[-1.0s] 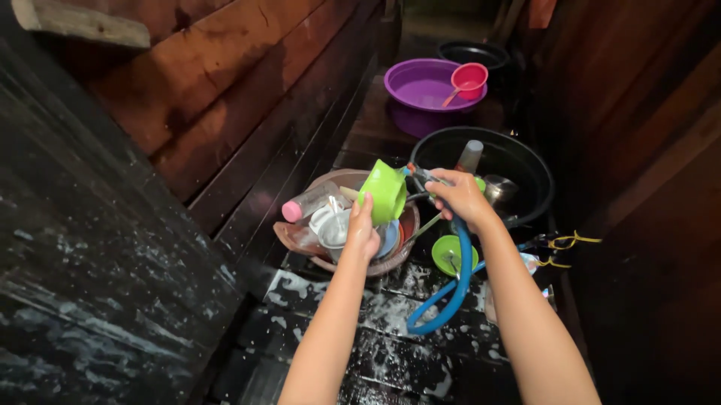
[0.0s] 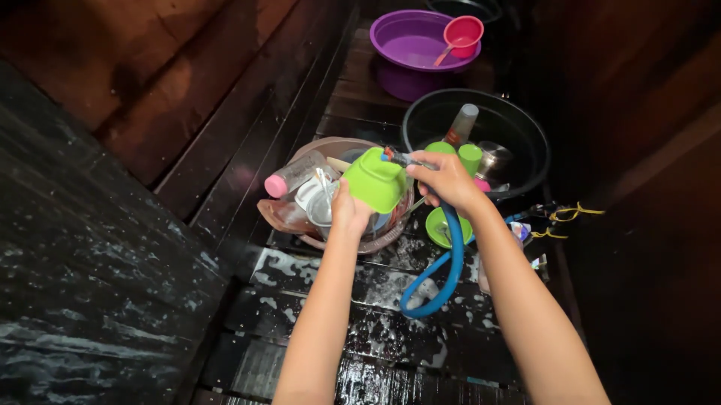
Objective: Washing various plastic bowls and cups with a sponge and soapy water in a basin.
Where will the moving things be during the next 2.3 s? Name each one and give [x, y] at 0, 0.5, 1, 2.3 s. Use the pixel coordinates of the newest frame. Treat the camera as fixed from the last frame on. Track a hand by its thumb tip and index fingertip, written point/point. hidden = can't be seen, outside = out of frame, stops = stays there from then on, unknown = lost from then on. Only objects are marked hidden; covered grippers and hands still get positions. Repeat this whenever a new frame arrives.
green square plastic bowl: [375, 180] [374, 177] [374, 182] [379, 161]
blue hose with nozzle: [456, 240] [456, 237] [465, 232] [447, 221]
left hand: [341, 176]/[359, 167] [340, 179]/[355, 167] [335, 180]/[354, 173] [368, 205]/[381, 199]
right hand: [410, 170]/[405, 159] [411, 171]/[401, 167] [425, 165]/[418, 159] [421, 148]/[416, 144]

